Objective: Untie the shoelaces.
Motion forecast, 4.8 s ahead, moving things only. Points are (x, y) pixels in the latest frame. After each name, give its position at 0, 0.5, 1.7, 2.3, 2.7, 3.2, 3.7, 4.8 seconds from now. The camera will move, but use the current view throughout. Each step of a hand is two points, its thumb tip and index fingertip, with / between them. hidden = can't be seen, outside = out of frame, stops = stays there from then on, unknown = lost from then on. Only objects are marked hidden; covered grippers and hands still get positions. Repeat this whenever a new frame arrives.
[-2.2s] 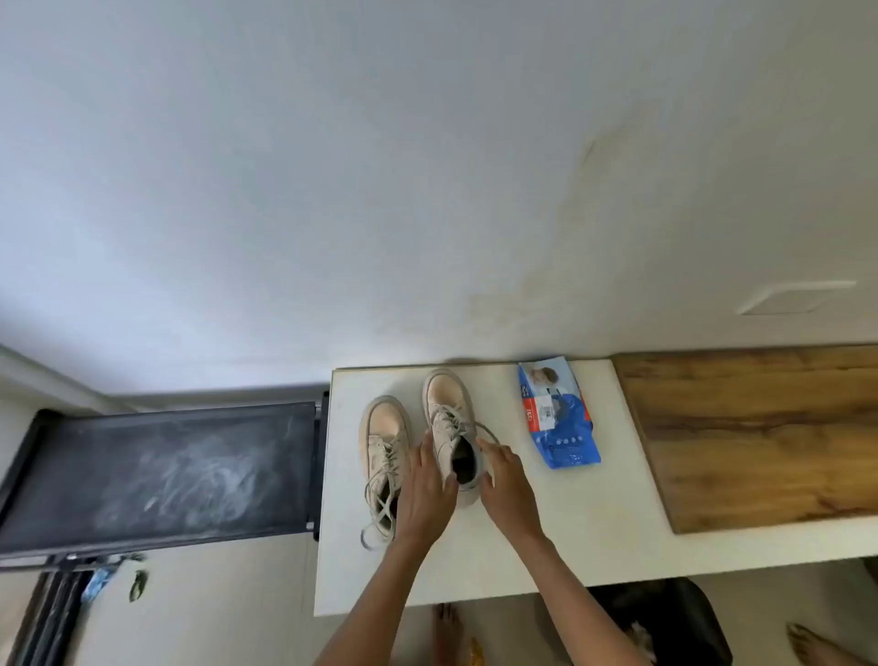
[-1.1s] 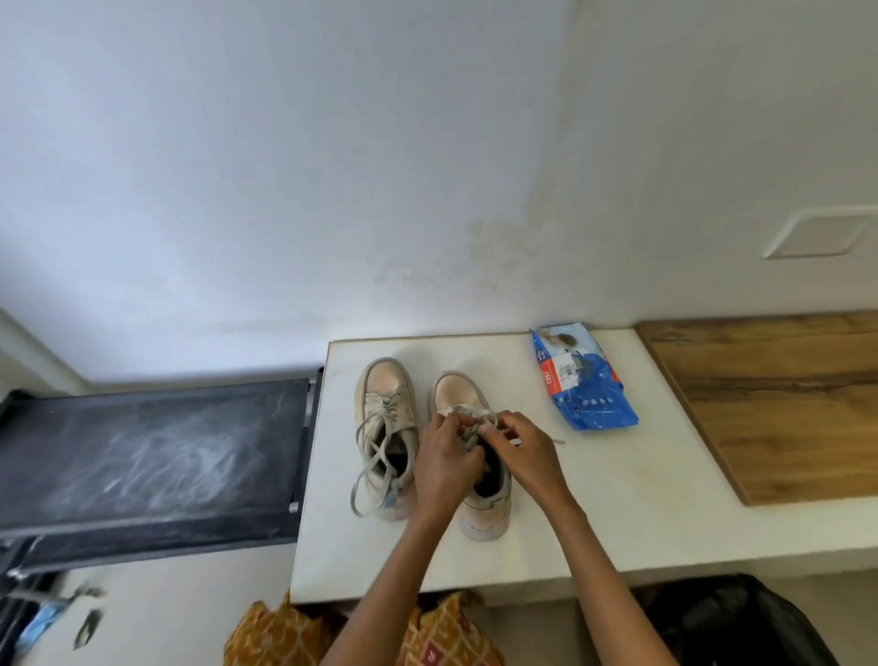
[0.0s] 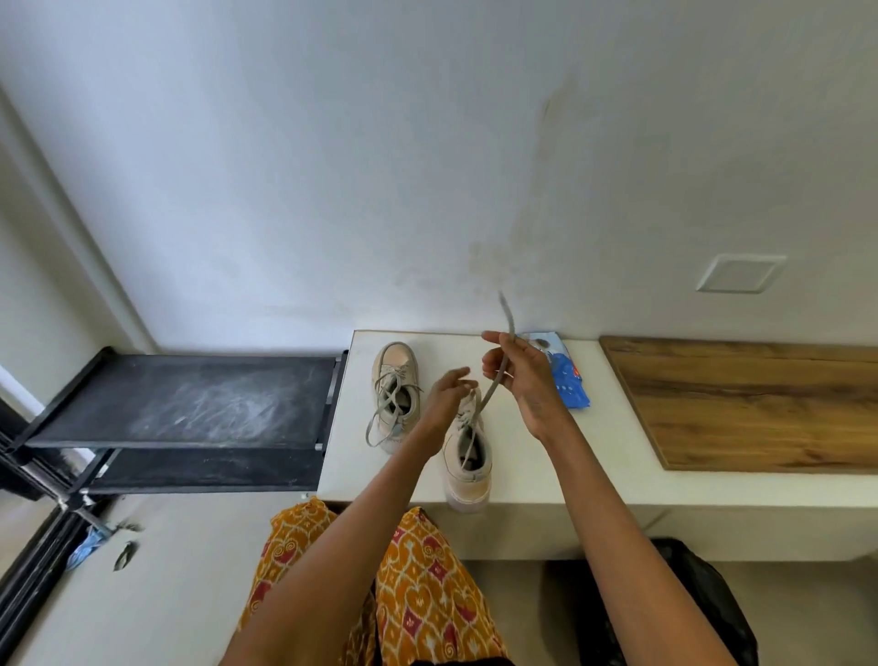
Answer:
beige lace-up sneaker: (466, 450) (463, 442) (461, 433) (461, 435) (461, 444) (462, 447) (460, 437) (460, 439)
left hand: (466, 394)/(470, 376) (463, 441)/(457, 432) (466, 455)/(474, 459) (472, 438)/(475, 449) (438, 424)/(439, 433) (457, 420)/(464, 421) (465, 451)/(465, 460) (460, 448)/(459, 455)
right hand: (501, 337)/(482, 338) (485, 429)/(484, 452) (478, 448)/(473, 456) (477, 427)/(474, 430) (480, 420)/(488, 430) (461, 411)/(459, 419) (477, 449)/(474, 449) (474, 443)/(483, 444)

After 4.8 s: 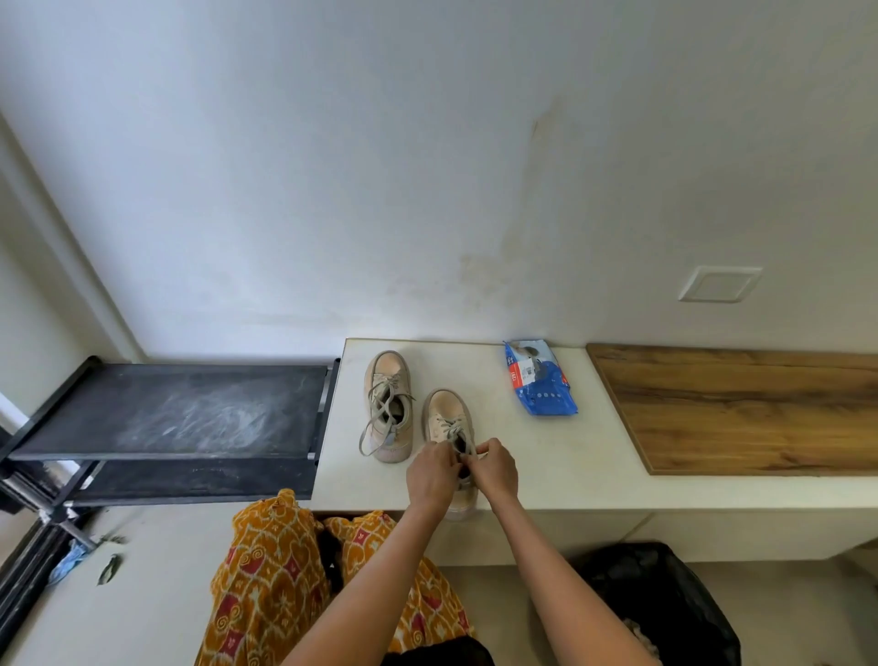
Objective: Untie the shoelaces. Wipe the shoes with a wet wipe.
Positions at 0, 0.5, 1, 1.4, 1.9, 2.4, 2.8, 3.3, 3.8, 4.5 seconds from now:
beige lace-up sneaker: (451, 446) (447, 443) (441, 446) (437, 458) (427, 451) stops
blue wet wipes pack: (539, 378) (539, 378) (539, 378) (539, 378) (543, 366) (520, 376) (520, 380) (518, 377) (523, 369) (535, 370)
white wet wipe: hidden hidden hidden hidden hidden hidden hidden (532, 344) (522, 362) (501, 367)
left hand: (451, 456)/(451, 464) (440, 443)/(445, 447) (431, 450)/(423, 441) (427, 441)/(430, 443) (517, 370)/(511, 363) (522, 394)/(513, 364) (520, 408)/(507, 367) (520, 395)/(495, 367) (525, 361)/(520, 372) (491, 364)/(494, 365)
right hand: (465, 451)/(475, 452) (457, 452)/(469, 442) (452, 469)/(454, 457) (452, 453)/(456, 458) (530, 373)/(529, 373) (524, 374)/(517, 375) (520, 379)/(514, 385) (551, 329)/(553, 333) (537, 343)/(536, 346) (541, 378)/(547, 373)

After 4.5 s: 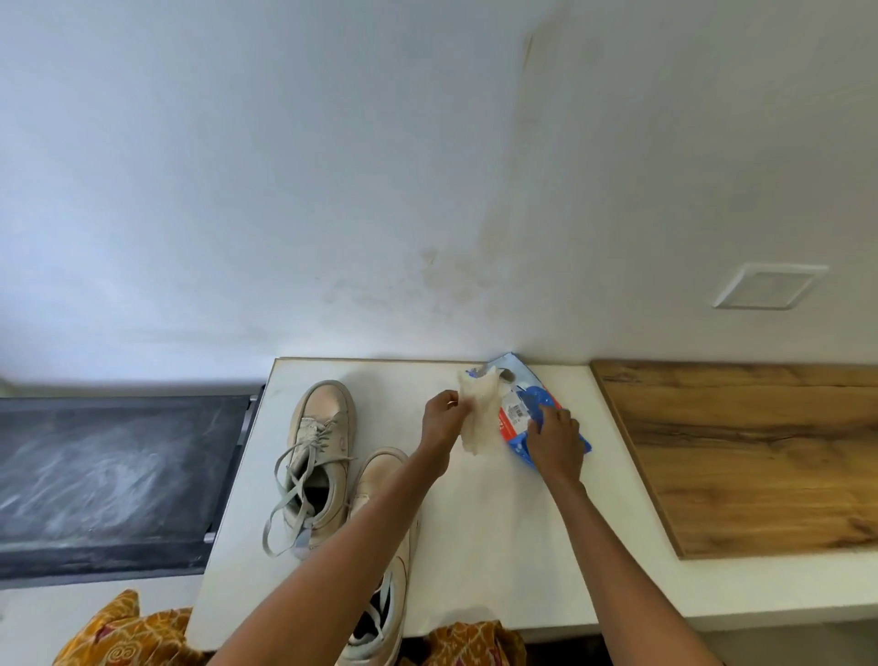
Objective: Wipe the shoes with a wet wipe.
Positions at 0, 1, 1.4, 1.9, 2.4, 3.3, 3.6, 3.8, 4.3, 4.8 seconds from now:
beige lace-up sneaker: (381, 549) (381, 549) (387, 532) (409, 534) (401, 529) (403, 524) (407, 526) (402, 529) (402, 515) (400, 515)
blue wet wipes pack: (525, 408) (526, 430) stops
white wet wipe: (479, 408) (415, 527) (423, 557) (457, 525) (448, 516) (406, 549) (436, 554) (410, 550) (381, 593) (399, 559)
left hand: (466, 404)/(470, 405) (370, 525)/(402, 508) (352, 593)/(359, 572) (365, 618)/(368, 583) (394, 656)/(366, 581) (347, 648)/(361, 590) (338, 657)/(353, 594) (346, 657)/(345, 587) (354, 661)/(353, 585) (351, 665)/(349, 590)
right hand: (534, 419)/(541, 410) (407, 506)/(400, 500) (431, 529)/(441, 520) (474, 530)/(464, 507) (450, 527)/(441, 512) (409, 551)/(402, 534) (429, 582)/(430, 570) (398, 562)/(406, 532) (373, 607)/(365, 587) (392, 584)/(390, 565)

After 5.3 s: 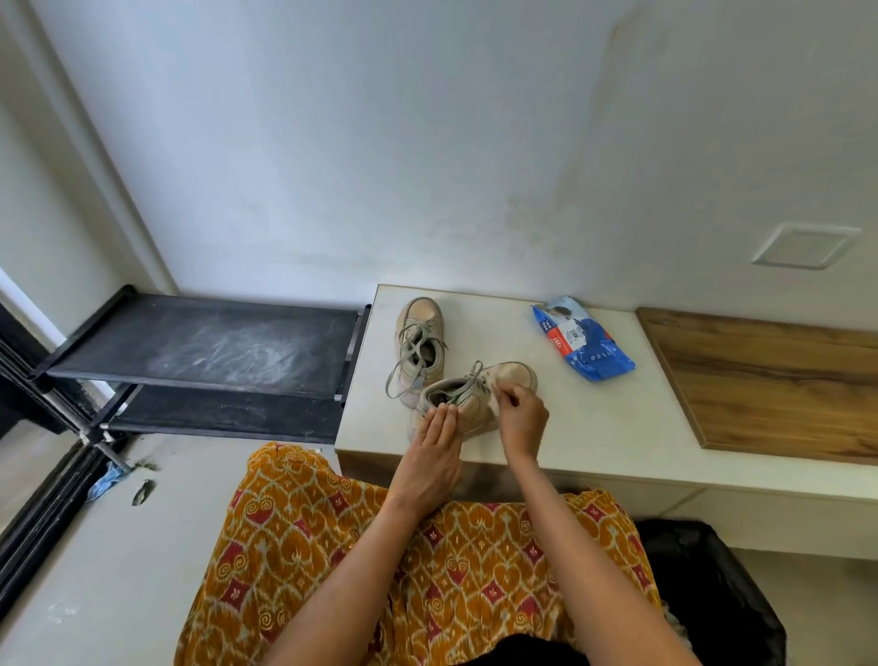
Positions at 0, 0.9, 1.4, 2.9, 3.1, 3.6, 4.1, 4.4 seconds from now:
white wet wipe: (505, 383) (494, 374) (519, 378) (521, 370) (518, 378) (524, 363) (502, 376) (501, 373)
left hand: (458, 463)/(450, 414) (462, 460)/(454, 407) (470, 455)/(455, 412) (462, 448)/(456, 407) (462, 447)/(456, 403) (460, 448)/(457, 400) (460, 440)/(456, 400) (458, 437)/(455, 398)
right hand: (497, 389)/(494, 383) (490, 388)/(484, 387) (525, 398)/(519, 382) (520, 377)/(519, 380) (521, 380)/(521, 379) (527, 363)/(523, 360) (505, 381)/(503, 378) (506, 369)/(506, 373)

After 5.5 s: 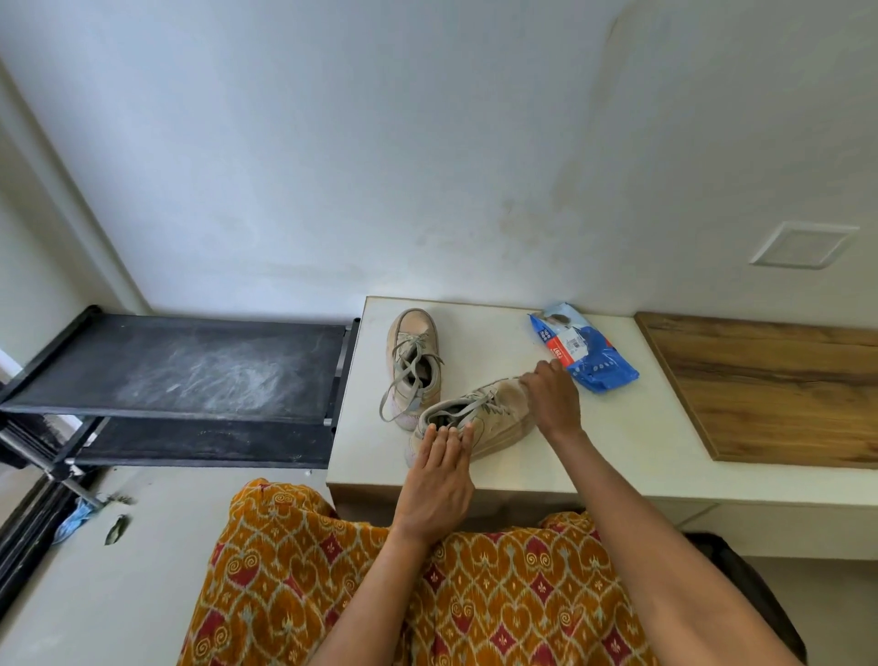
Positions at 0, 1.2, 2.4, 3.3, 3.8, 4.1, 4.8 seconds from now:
white wet wipe: (523, 384) hidden (523, 414) (482, 439) (493, 460) (518, 413) (525, 420)
left hand: (466, 465)/(460, 426) (464, 468)/(461, 424) (462, 476)/(462, 424) (460, 481)/(458, 432) (460, 484)/(454, 434) (462, 478)/(461, 421) (465, 488)/(460, 433)
right hand: (525, 396)/(527, 390) (511, 402)/(498, 375) (534, 405)/(533, 407) (482, 438)/(482, 433) (496, 447)/(493, 445) (519, 415)/(517, 410) (527, 419)/(528, 417)

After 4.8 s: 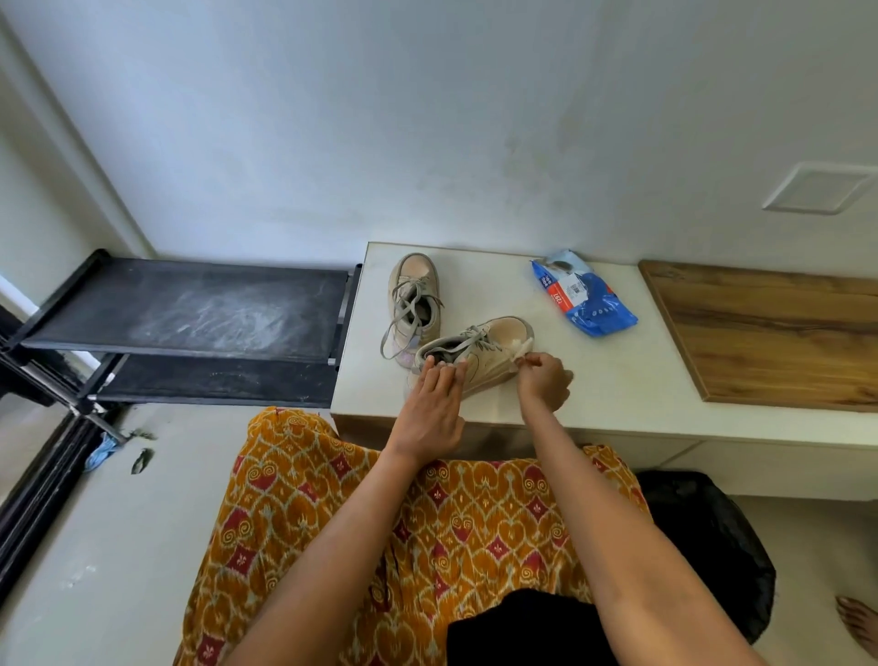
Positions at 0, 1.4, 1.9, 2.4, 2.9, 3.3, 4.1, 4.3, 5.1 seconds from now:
beige lace-up sneaker: (475, 356) (484, 350) (481, 348) (506, 337) (508, 317) stops
white wet wipe: (521, 360) (493, 378) (494, 353) (527, 334) (518, 338) (524, 317) (527, 327) (516, 356) (522, 325)
left hand: (461, 418)/(457, 369) (471, 413)/(475, 390) (467, 413)/(475, 394) (493, 372)/(503, 365) (497, 370)/(512, 355) (497, 376)/(511, 348) (494, 356)/(497, 352) (495, 354)/(498, 351) (489, 362)/(495, 352)
right hand: (523, 359)/(525, 358) (490, 388)/(488, 379) (501, 364)/(489, 363) (538, 334)/(531, 328) (527, 353)/(513, 340) (534, 319)/(525, 314) (532, 342)/(526, 332) (510, 367)/(506, 362) (519, 337)/(518, 335)

